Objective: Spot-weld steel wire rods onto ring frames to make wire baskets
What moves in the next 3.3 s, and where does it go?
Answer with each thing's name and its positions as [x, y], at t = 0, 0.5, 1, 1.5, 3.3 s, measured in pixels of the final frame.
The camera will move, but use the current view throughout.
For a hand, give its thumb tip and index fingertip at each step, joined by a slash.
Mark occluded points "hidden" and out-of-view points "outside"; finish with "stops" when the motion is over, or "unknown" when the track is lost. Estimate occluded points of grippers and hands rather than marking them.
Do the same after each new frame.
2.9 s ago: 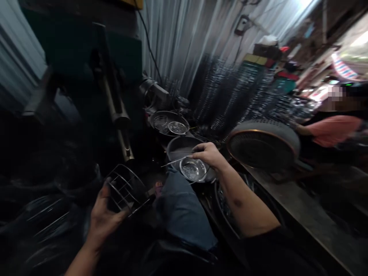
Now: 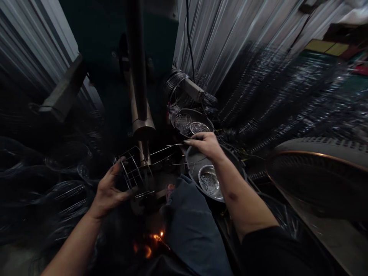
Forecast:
steel wire basket frame: [141, 170] [141, 167] [140, 165] [141, 162] [137, 219]
long bent wire rod: [164, 150] [151, 155] [149, 154] [149, 152] hidden
left hand: [137, 186]/[124, 158] [135, 182]/[122, 154] [135, 181]/[121, 154] [136, 178]/[123, 152] [134, 242]/[111, 212]
right hand: [185, 141]/[188, 141] [165, 153]/[171, 153] [162, 152]/[169, 151] [163, 148]/[168, 147] [162, 196]/[159, 188]

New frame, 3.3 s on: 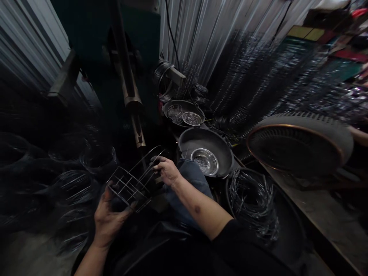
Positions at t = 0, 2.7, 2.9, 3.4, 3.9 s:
steel wire basket frame: [135, 184] [139, 152] [138, 148] stops
left hand: [134, 200]/[113, 182] [142, 166]/[126, 148] [141, 164]/[124, 144] [141, 160]/[124, 140] [141, 160]/[123, 142]
right hand: [155, 166]/[152, 161] [145, 133]/[149, 135] [144, 130]/[149, 132] [144, 126]/[148, 129] [151, 128]/[154, 132]

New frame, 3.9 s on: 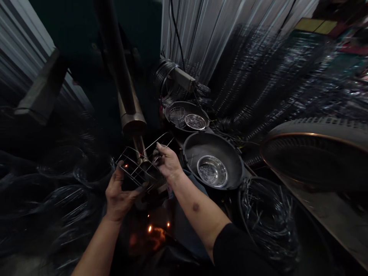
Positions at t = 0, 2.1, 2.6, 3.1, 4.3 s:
steel wire basket frame: [141, 165] [136, 159] [133, 218] [149, 243] [160, 248]
right hand: [155, 142]/[158, 146] [145, 135]/[151, 140] [147, 220]/[148, 210] [158, 241]/[155, 231] [151, 168]/[147, 167]

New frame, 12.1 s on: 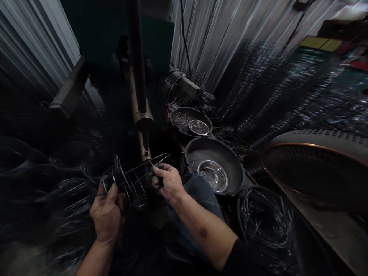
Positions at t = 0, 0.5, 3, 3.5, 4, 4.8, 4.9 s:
steel wire basket frame: [132, 182] [130, 174] hidden hidden [134, 192] [128, 185] [127, 184]
short wire piece: hidden hidden hidden hidden [209, 184] [152, 170] [151, 166]
left hand: [117, 184]/[109, 176] [114, 171]/[113, 172] unknown
right hand: [152, 168]/[156, 169] [146, 155]/[150, 158] [204, 171]/[205, 171] unknown

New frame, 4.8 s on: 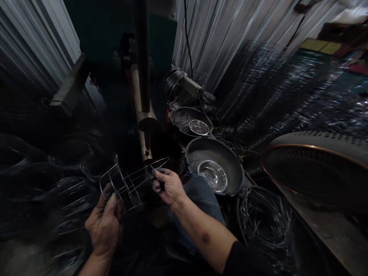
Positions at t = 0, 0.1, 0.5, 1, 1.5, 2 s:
steel wire basket frame: [129, 185] [128, 183] [128, 176] [129, 175] [127, 178] [127, 171]
short wire piece: [153, 169] [152, 166] [148, 154] [148, 154] [148, 157] [147, 151]
left hand: [116, 193]/[108, 186] [116, 190]/[108, 183] [116, 176]/[110, 171] [115, 175]/[112, 172] [113, 174]/[110, 170] [110, 168]/[109, 168]
right hand: [152, 170]/[155, 172] [151, 168]/[155, 169] [149, 157]/[153, 158] [149, 155]/[153, 157] [155, 155]/[157, 151] [154, 147]/[153, 144]

